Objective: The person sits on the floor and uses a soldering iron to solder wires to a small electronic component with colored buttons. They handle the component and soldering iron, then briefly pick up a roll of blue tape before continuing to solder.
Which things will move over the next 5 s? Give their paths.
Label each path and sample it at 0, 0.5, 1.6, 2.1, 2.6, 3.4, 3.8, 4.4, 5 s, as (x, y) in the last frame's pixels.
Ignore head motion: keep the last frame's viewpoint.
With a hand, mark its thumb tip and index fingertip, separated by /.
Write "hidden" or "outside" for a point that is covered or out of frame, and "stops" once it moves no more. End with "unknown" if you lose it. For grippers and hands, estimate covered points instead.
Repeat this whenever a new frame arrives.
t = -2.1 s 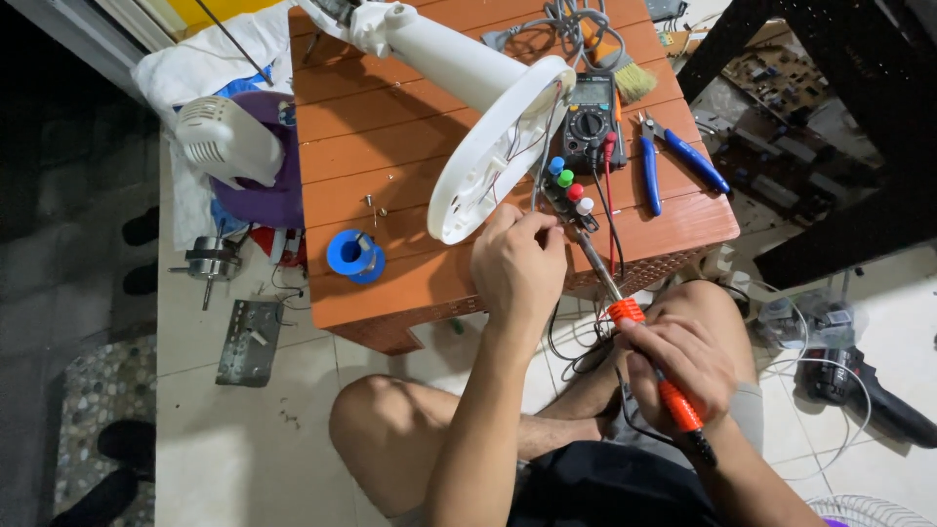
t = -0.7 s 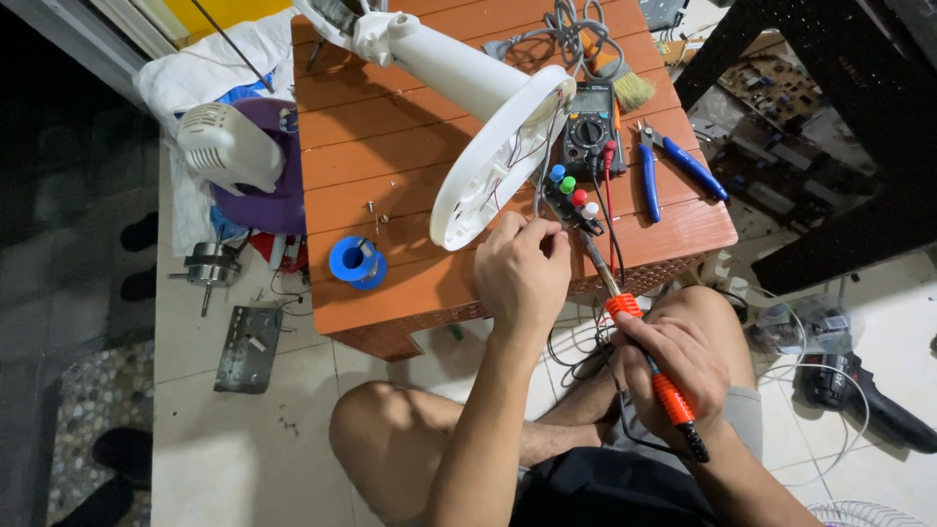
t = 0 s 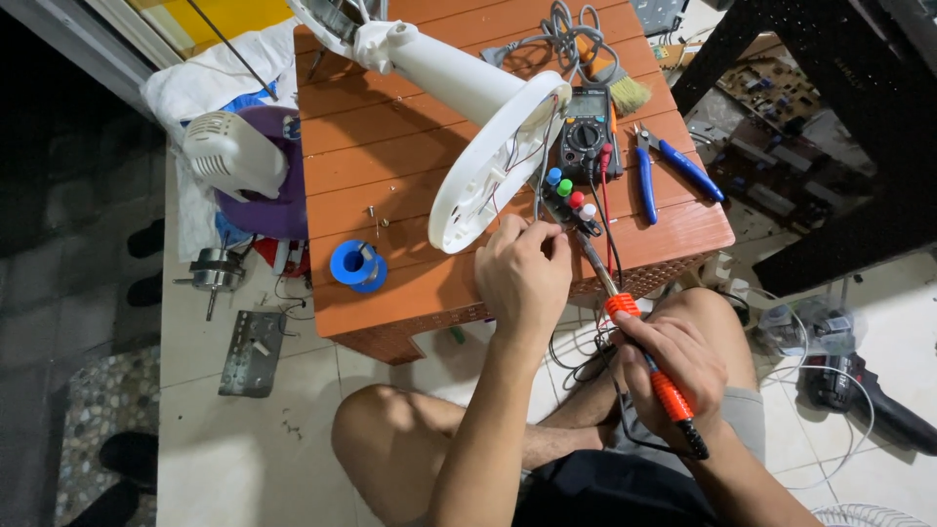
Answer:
orange soldering iron: (625, 312) (626, 309) (622, 165) (619, 160) (649, 291) (628, 304) stops
left hand: (559, 233)/(556, 232) (562, 232)/(557, 231) (535, 230)/(535, 229) (537, 226)/(534, 225) (540, 239)/(543, 234) stops
right hand: (630, 345)/(622, 318) (630, 342)/(622, 317) (590, 209)/(606, 168) (586, 206)/(600, 162) (664, 328)/(669, 293) (651, 334)/(650, 309) (651, 333)/(647, 304) (638, 332)/(634, 310) (640, 336)/(635, 314)

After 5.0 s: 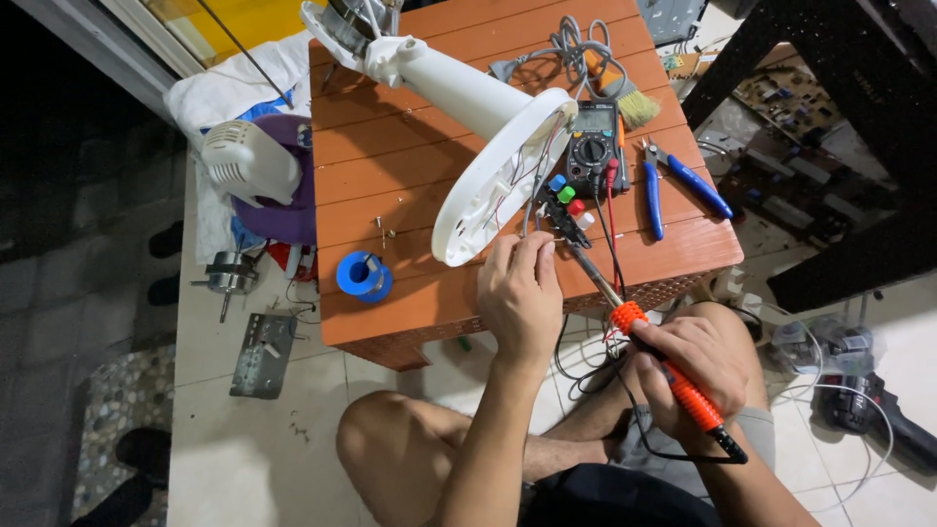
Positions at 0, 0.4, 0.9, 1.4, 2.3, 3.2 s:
orange soldering iron: (631, 319) (634, 317) (691, 348) (679, 346) (663, 302) (649, 299)
blue solder spool: (365, 277) (365, 277) (365, 277) (443, 335) (572, 366) (580, 337)
left hand: (544, 244)/(548, 241) (545, 244)/(547, 239) (414, 270)/(376, 256) (431, 346)/(440, 292) (581, 371)/(585, 325) (600, 358)/(572, 328)
right hand: (644, 352)/(639, 329) (649, 348)/(643, 325) (717, 392)/(710, 355) (710, 399)/(706, 349) (621, 318)/(656, 310) (609, 346)/(640, 318)

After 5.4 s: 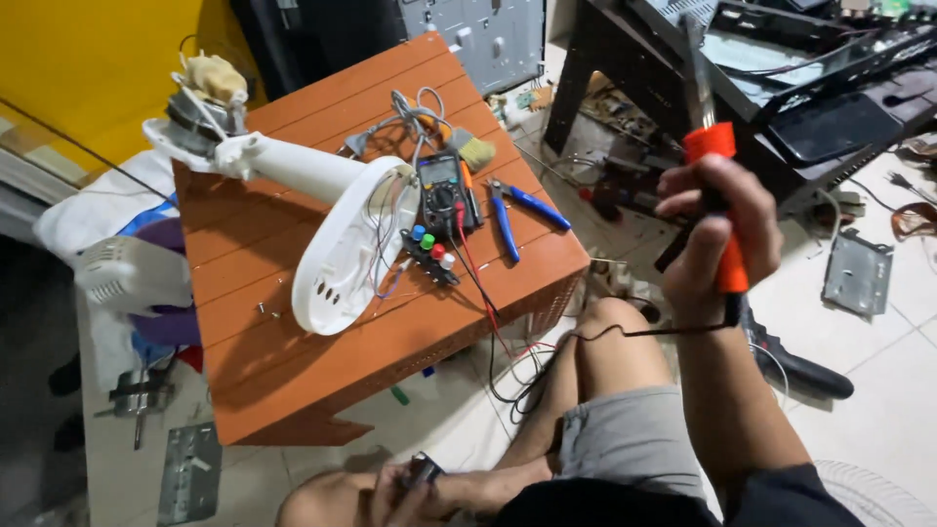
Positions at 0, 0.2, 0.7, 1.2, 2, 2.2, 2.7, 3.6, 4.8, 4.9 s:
orange soldering iron: (712, 151) (619, 148) (671, 262) (630, 348) (507, 332) (436, 391) (364, 445) (310, 502) (254, 374) hidden
blue solder spool: (420, 473) (419, 441) (416, 449) (405, 459) (255, 353) stops
left hand: (410, 479)/(427, 478) (415, 454)/(400, 438) (412, 446)/(411, 433) (414, 450)/(404, 445) (298, 406)/(246, 401) (464, 455)/(461, 427) (406, 477)/(407, 449) outside/(348, 511) (309, 404)/(299, 377) unknown
right hand: (696, 223)/(686, 172) (625, 144)/(610, 148) (735, 244)/(695, 260) (652, 348)/(633, 372) (509, 411)/(514, 353) (462, 434)/(445, 404) (551, 380)/(528, 364) (511, 387)/(499, 377) (675, 349)/(663, 344) (702, 354)/(691, 349)

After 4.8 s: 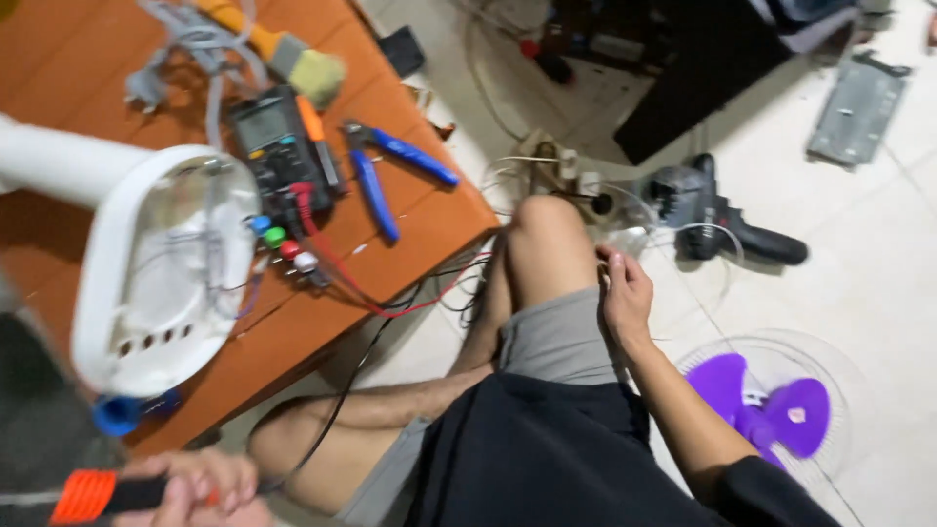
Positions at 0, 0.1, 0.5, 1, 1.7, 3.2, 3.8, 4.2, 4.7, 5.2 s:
orange soldering iron: (91, 495) hidden hidden hidden (101, 442) (126, 391) (151, 459) (244, 406) (240, 386) (248, 358)
flat metal blade: hidden (627, 259) (652, 232) (628, 234) (596, 237) (275, 307) (323, 299) (319, 301) (337, 296) (306, 322)
white fan stand: (95, 183) (95, 183) (95, 183) (103, 195) (115, 212) (104, 212) stops
right hand: (614, 256)/(604, 247) (645, 253)/(634, 247) (656, 249)/(648, 241) (589, 260)/(580, 263) (591, 242)/(583, 248) (318, 357)/(281, 331) (369, 301)/(353, 298) (363, 307)/(355, 290) (386, 319)/(387, 287) (342, 343)/(339, 327)

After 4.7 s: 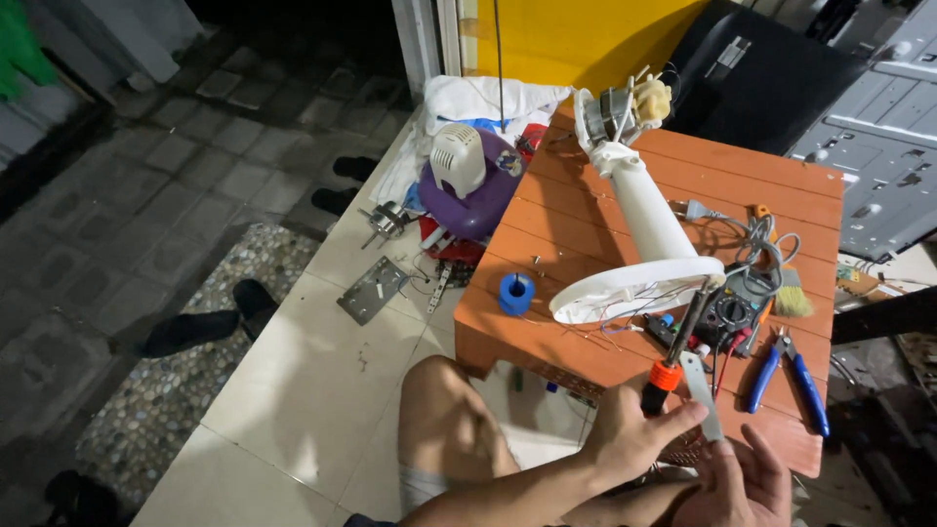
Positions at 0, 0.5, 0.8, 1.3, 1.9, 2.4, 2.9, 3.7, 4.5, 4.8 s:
orange soldering iron: (665, 378) (664, 368) (648, 370) (651, 403) (650, 388) (655, 414) (666, 414) (671, 426) (667, 425) (663, 424)
flat metal blade: (701, 395) (686, 387) (761, 385) (827, 397) (733, 424) (710, 443) (866, 421) (800, 378) (779, 368) (792, 364)
left hand: (706, 408)/(686, 409) (692, 404)/(677, 407) (674, 403)/(650, 399) (649, 421)/(633, 426) (686, 433)/(676, 416) (667, 437)/(654, 425) (663, 426)/(653, 430) (668, 440)/(653, 442) (668, 446)/(641, 435) (663, 447)/(640, 434)
right hand: (722, 443)/(748, 430) (699, 423)/(696, 411) (741, 416)/(734, 430) (813, 414)/(818, 413) (717, 431)/(720, 431) (728, 438)/(735, 430) (872, 432)/(878, 408) (824, 399)/(828, 403) (798, 394)/(809, 395) (804, 391)/(810, 393)

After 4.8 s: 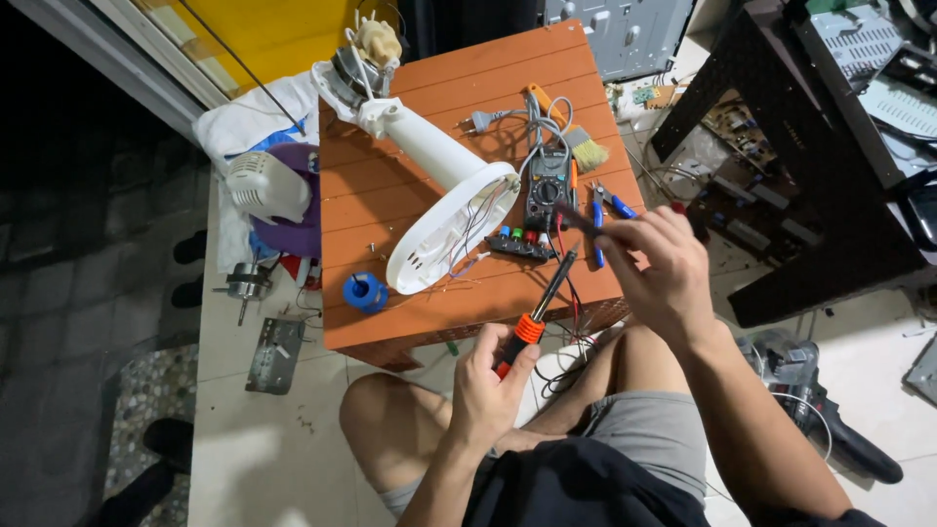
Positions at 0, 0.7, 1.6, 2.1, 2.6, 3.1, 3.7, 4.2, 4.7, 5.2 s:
orange soldering iron: (529, 329) (524, 328) (518, 333) (521, 332) (518, 331) (516, 333) (512, 337) stops
flat metal blade: (580, 222) (568, 226) (560, 232) (558, 238) (556, 231) (567, 216) (564, 234) (548, 242) (551, 236) (556, 243)
left hand: (535, 349)/(517, 348) (533, 352)/(511, 348) (528, 353)/(507, 354) (527, 351)/(516, 346) (522, 350)/(521, 344) (517, 352)/(519, 355) (524, 355)/(499, 351) (507, 354)/(494, 345) (508, 354)/(492, 343) (516, 357)/(489, 348)
right hand: (598, 239)/(603, 238) (591, 243)/(594, 241) (585, 253)/(588, 249) (586, 249)/(589, 247) (581, 245)/(586, 243) (591, 238)/(593, 242) (585, 249)/(588, 250) (577, 255)/(582, 257) (576, 253)/(581, 255) (588, 251)/(590, 253)

